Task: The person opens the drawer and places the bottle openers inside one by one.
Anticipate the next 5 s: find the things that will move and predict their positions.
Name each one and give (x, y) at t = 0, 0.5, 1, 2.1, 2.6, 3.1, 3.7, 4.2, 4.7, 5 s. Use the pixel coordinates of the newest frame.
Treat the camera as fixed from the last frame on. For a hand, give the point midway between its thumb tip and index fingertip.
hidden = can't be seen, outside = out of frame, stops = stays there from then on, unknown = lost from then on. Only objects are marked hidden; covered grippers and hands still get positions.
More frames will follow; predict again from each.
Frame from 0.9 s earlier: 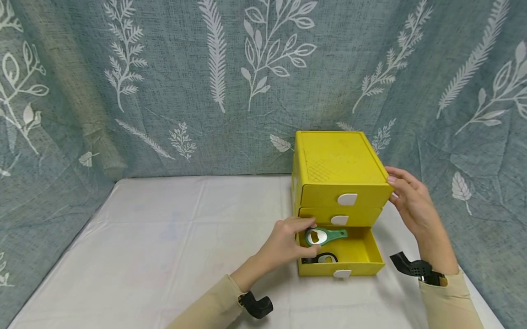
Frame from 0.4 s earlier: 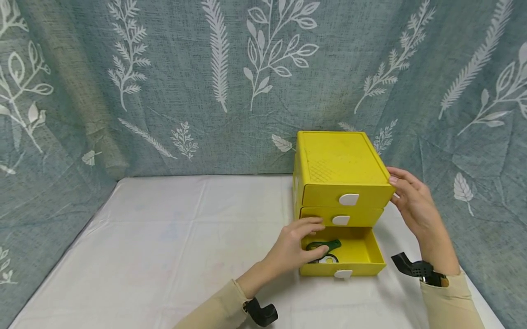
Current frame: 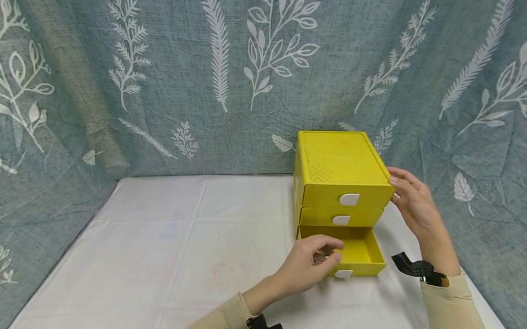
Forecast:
green bottle opener: (322, 247) (322, 247) (322, 247) (322, 247) (321, 245) (321, 244) (320, 243) (320, 242) (319, 239) (318, 233)
yellow drawer with white handle: (342, 259) (342, 259) (342, 259) (342, 257) (341, 256) (342, 255) (341, 255) (340, 254) (340, 250) (338, 244)
left hand: (330, 250) (341, 272) (341, 274) (333, 271) (331, 267) (331, 264) (330, 263) (330, 262) (329, 258) (327, 251)

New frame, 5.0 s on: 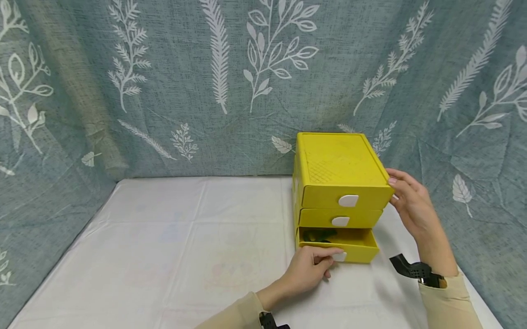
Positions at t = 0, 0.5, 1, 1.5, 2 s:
yellow drawer with white handle: (338, 246) (334, 237) stops
left hand: (327, 253) (324, 240) stops

